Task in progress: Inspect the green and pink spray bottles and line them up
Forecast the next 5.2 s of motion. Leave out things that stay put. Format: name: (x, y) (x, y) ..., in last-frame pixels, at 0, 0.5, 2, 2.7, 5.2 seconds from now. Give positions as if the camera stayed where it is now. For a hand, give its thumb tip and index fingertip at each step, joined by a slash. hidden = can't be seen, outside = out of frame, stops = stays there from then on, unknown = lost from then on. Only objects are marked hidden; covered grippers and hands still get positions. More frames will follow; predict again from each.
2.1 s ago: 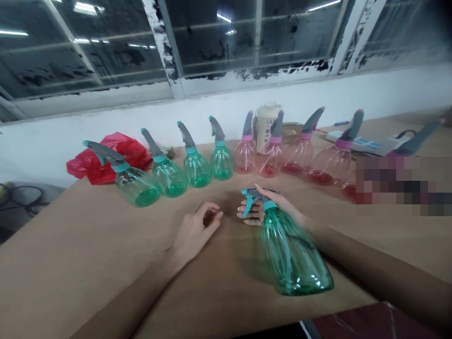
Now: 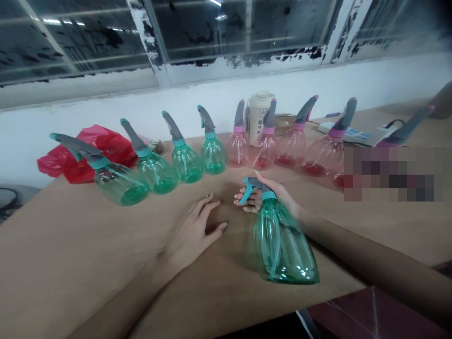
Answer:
green spray bottle: (280, 233) (279, 232) (279, 235) (268, 231) (55, 212)
green spray bottle: (114, 176) (114, 176) (114, 176) (114, 176) (108, 198)
left hand: (223, 223)/(222, 204) (224, 222)/(221, 204) (226, 220)/(225, 206) (226, 220)/(224, 206) (77, 238)/(24, 223)
right hand: (255, 175)/(243, 188) (254, 173)/(241, 189) (252, 179)/(247, 185) (259, 169)/(245, 183) (84, 207)/(117, 174)

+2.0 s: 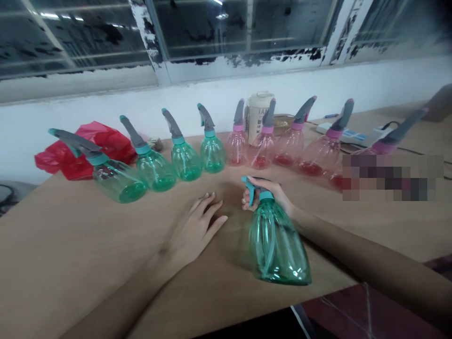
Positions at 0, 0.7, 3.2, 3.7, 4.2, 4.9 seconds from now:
green spray bottle: (275, 233) (265, 228) (53, 209) (48, 201) stops
green spray bottle: (114, 173) (114, 173) (109, 194) (159, 252) (258, 252) (267, 224)
left hand: (224, 218)/(223, 204) (223, 218)/(222, 204) (74, 235)/(20, 219) (168, 295)/(151, 236) (274, 320)/(253, 238) (206, 208)/(207, 202)
right hand: (250, 178)/(245, 184) (257, 168)/(243, 182) (82, 203)/(115, 172) (128, 282)/(164, 212) (235, 195)/(222, 190) (248, 195)/(233, 183)

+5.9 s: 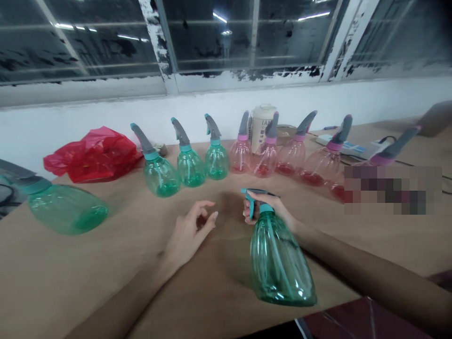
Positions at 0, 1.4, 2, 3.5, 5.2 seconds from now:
green spray bottle: (278, 249) (274, 239) (277, 249) (278, 238) (186, 199)
right hand: (248, 194)/(247, 199) (254, 185)/(244, 195) (253, 190)/(249, 196) (253, 187)/(243, 195) (86, 150)/(101, 154)

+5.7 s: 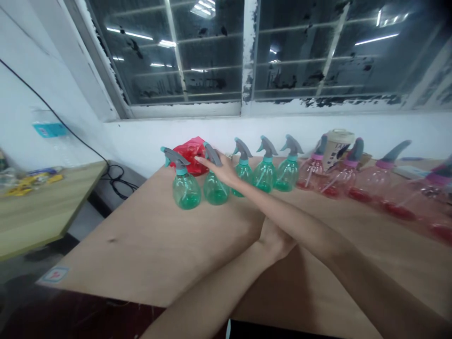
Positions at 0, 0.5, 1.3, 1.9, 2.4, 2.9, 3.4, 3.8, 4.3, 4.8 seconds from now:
green spray bottle: (243, 169) (243, 169) (243, 176) (331, 214) (341, 214) (319, 209) (344, 242) (359, 256) (357, 258) (353, 258)
right hand: (200, 158)/(207, 162) (211, 172)/(216, 157) (234, 173)/(247, 167) (331, 221)/(328, 194) (342, 182)/(329, 174) (311, 177)/(303, 174) (323, 193)/(314, 193) (335, 195)/(321, 197) (327, 196)/(319, 203) (325, 192)/(312, 199)

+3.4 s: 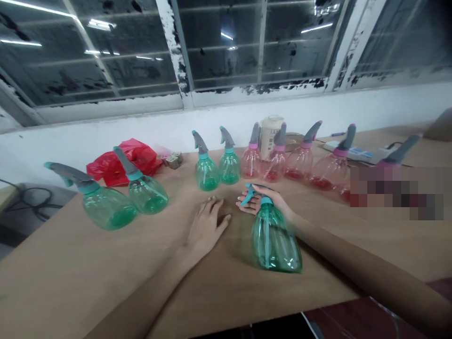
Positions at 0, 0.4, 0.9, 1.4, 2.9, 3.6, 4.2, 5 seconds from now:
green spray bottle: (273, 231) (276, 245) (277, 246) (276, 246) (280, 251) (278, 249) (285, 262) (200, 178)
left hand: (227, 215)/(222, 202) (228, 215)/(223, 200) (228, 214)/(223, 201) (227, 215)/(222, 201) (229, 216)/(224, 203) (228, 216)/(223, 203) (229, 216)/(224, 205) (236, 226)/(230, 215)
right hand: (253, 188)/(245, 189) (253, 191)/(244, 195) (250, 192)/(245, 200) (253, 187)/(241, 197) (256, 185)/(248, 199) (253, 186)/(243, 198) (253, 189)/(243, 206) (159, 156)/(167, 147)

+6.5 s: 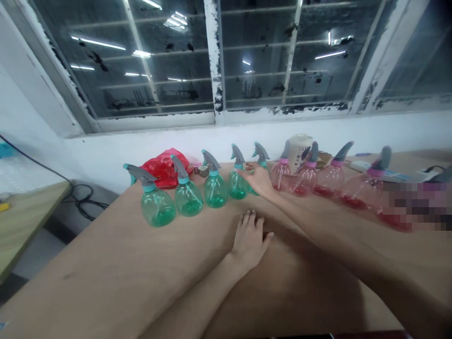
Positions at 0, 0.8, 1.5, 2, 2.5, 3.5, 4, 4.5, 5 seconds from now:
green spray bottle: (238, 176) (278, 208) (298, 208) (327, 241) (314, 256) (320, 259) (320, 257) (321, 261) (315, 254)
right hand: (238, 168)/(244, 165) (277, 209)/(279, 202) (292, 184)/(284, 178) (305, 190)/(293, 193) (294, 197)/(283, 206) (301, 205)/(290, 200) (303, 192)/(292, 202) (298, 197)/(288, 205) (297, 193)/(287, 202)

